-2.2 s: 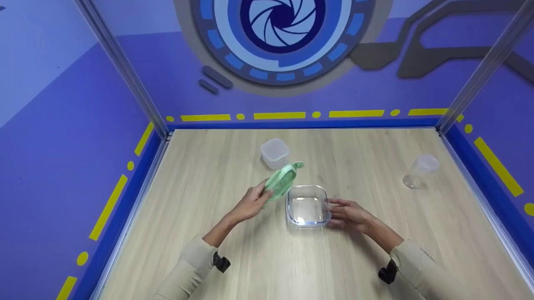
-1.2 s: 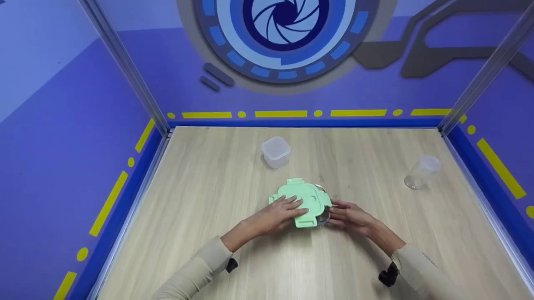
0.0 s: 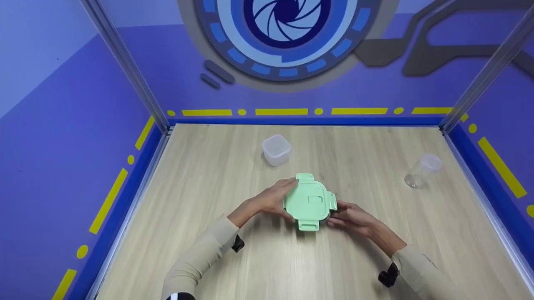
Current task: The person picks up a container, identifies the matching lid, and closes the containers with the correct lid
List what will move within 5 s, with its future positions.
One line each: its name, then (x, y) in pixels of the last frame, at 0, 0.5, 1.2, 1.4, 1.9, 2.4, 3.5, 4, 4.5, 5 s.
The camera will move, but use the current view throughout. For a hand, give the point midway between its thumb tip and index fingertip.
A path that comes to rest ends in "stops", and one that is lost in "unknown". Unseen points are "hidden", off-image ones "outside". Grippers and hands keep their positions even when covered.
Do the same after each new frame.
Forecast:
square clear glass container: (310, 206) (308, 206) (300, 204) (300, 204) (299, 203) (298, 203) hidden hidden hidden hidden
left hand: (298, 203) (296, 203) (290, 203) (296, 204) (307, 211) stops
right hand: (333, 212) (332, 213) (325, 208) (325, 208) (326, 209) (325, 209) (320, 206) stops

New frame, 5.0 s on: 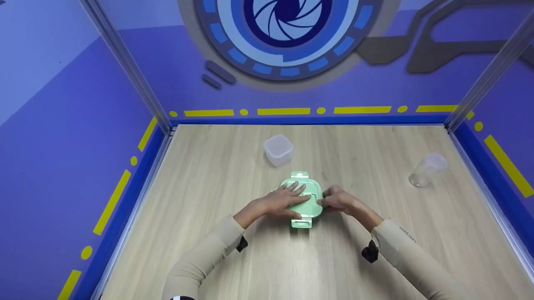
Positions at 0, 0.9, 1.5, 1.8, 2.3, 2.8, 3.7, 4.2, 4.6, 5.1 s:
right hand: (319, 205) (318, 194) (321, 203) (322, 205) (327, 185) (317, 192) (328, 202) (330, 199) (337, 193) (332, 199)

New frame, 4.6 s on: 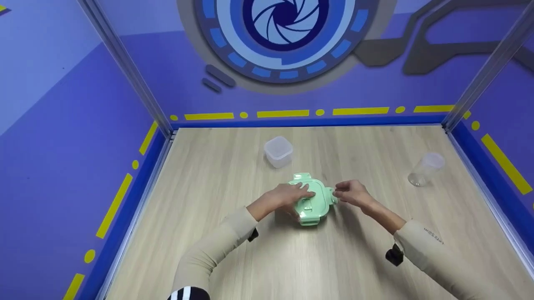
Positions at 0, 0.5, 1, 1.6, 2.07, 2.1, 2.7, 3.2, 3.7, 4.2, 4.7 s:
right hand: (337, 193) (333, 199) (329, 203) (328, 204) (329, 202) (328, 202) (323, 204) (325, 198) (323, 204) (323, 191) (324, 195)

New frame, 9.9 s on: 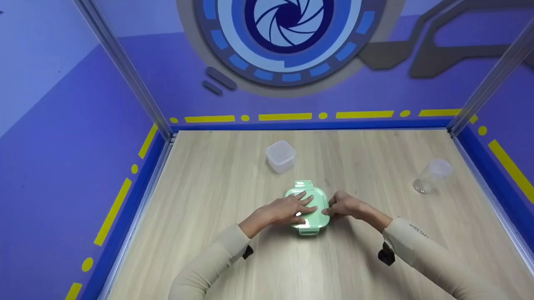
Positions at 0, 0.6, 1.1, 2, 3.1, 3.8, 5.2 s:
right hand: (328, 217) (328, 200) (323, 200) (331, 212) stops

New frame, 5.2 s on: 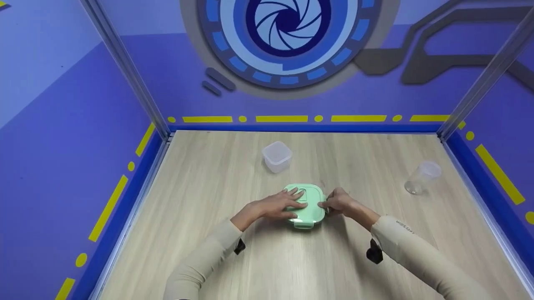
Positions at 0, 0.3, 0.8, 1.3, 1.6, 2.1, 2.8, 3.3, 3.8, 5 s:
mint green snap-lock lid: (304, 204) (304, 204) (304, 203) (302, 203) (302, 203) (301, 203) (302, 203) (301, 203) (310, 194) (342, 169)
square clear glass container: (304, 209) (304, 209) (304, 208) (302, 208) (302, 208) (301, 208) (302, 208) (301, 208) (310, 201) (340, 175)
left hand: (304, 214) (305, 214) (305, 214) (304, 215) (303, 214) (303, 214) (303, 213) (297, 202) (263, 190) (246, 193)
right hand: (323, 210) (323, 210) (322, 210) (320, 210) (319, 209) (321, 206) (320, 202) (320, 203) (332, 195) (361, 176)

